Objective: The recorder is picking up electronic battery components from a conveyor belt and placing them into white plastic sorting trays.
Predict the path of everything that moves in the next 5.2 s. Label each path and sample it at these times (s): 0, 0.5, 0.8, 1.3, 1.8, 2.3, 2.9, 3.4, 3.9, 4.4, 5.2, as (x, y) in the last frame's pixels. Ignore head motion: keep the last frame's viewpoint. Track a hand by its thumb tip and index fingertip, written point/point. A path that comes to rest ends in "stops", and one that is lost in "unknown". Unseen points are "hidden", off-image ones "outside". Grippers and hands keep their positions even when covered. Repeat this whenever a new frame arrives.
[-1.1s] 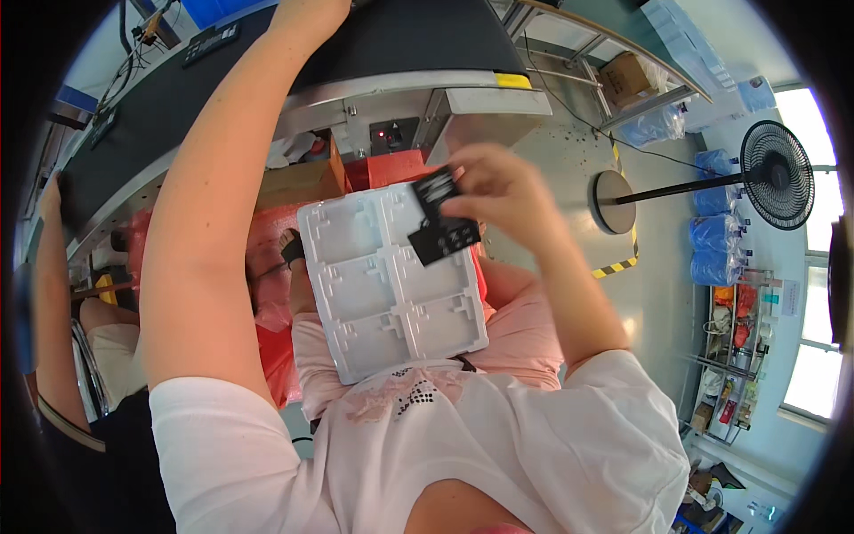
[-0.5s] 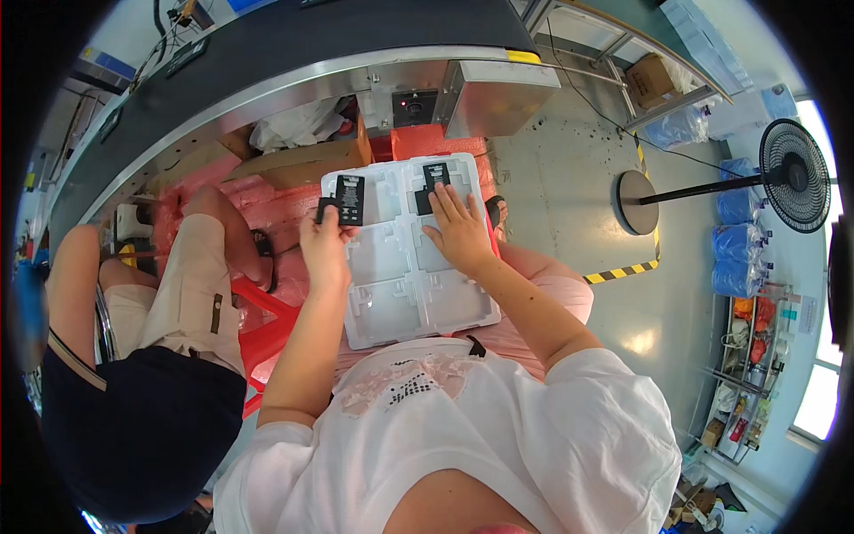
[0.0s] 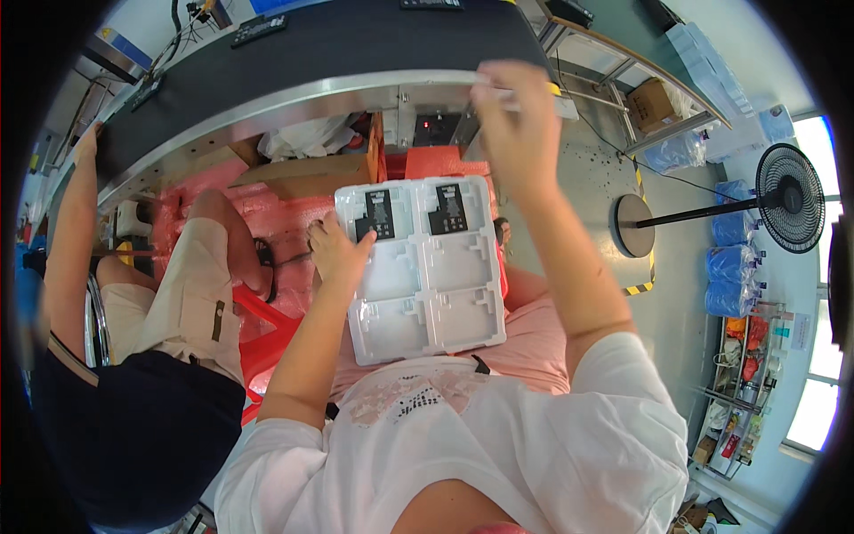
black L-shaped battery: (431, 4) outside (523, 6) (536, 86) (454, 262) stops
black L-shaped battery: (259, 31) (259, 31) outside (409, 64) (374, 267) (385, 269) stops
black L-shaped battery: (147, 91) (147, 91) (147, 91) (147, 91) (147, 91) (147, 91) outside (574, 47) (500, 304) (462, 317) (458, 304)
black L-shaped battery: hidden (166, 68) (166, 68) (166, 68) (166, 68) (166, 68) (166, 68) outside (517, 86) (387, 323) (389, 311)
left hand: (367, 233)/(334, 211) outside (364, 15)/outside (378, 70)/(366, 73) (361, 269)/(367, 278) (377, 282)/(358, 286) (329, 9)/outside (397, 10)/outside (488, 43)/(469, 33) (376, 325)/(381, 328) (381, 330)/(356, 329)
right hand: (477, 93)/(483, 71) (463, 4)/(514, 4) (514, 10)/(532, 11) (560, 113)/(556, 98) (469, 290)/(460, 273) (479, 205)/(475, 189) (466, 3)/(505, 6) (574, 60)/(578, 51) (510, 299)/(509, 283) (471, 315)/(470, 292) (597, 151)/(609, 151)

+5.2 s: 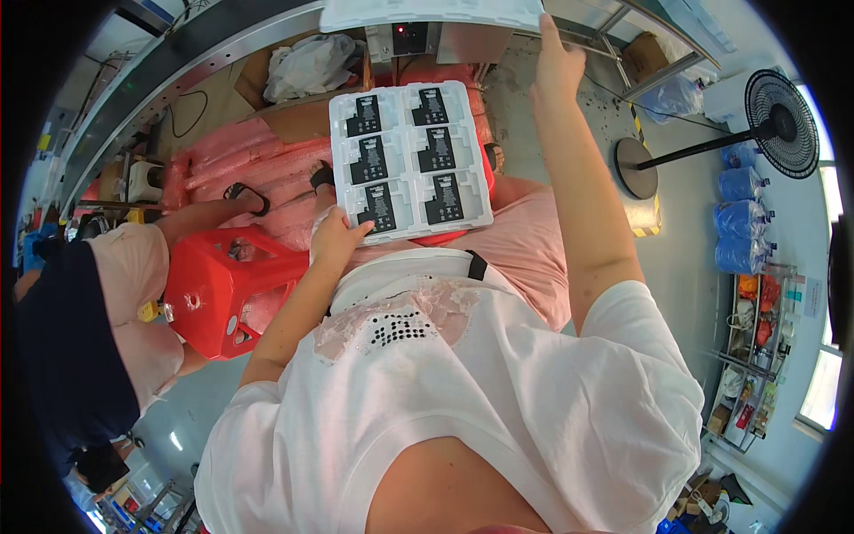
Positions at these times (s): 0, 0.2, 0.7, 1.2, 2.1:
empty white plastic tray: (434, 11) outside (519, 13) (481, 60) (422, 174)
left hand: (368, 228)/(344, 228) (369, 230)/(345, 229) (369, 226)/(354, 204) (355, 213)/(351, 209) (338, 177)/(338, 175)
right hand: (536, 26)/(555, 34) (531, 24)/(513, 37) (570, 57)/(562, 51) (615, 85)/(601, 64) (488, 135)/(488, 134)

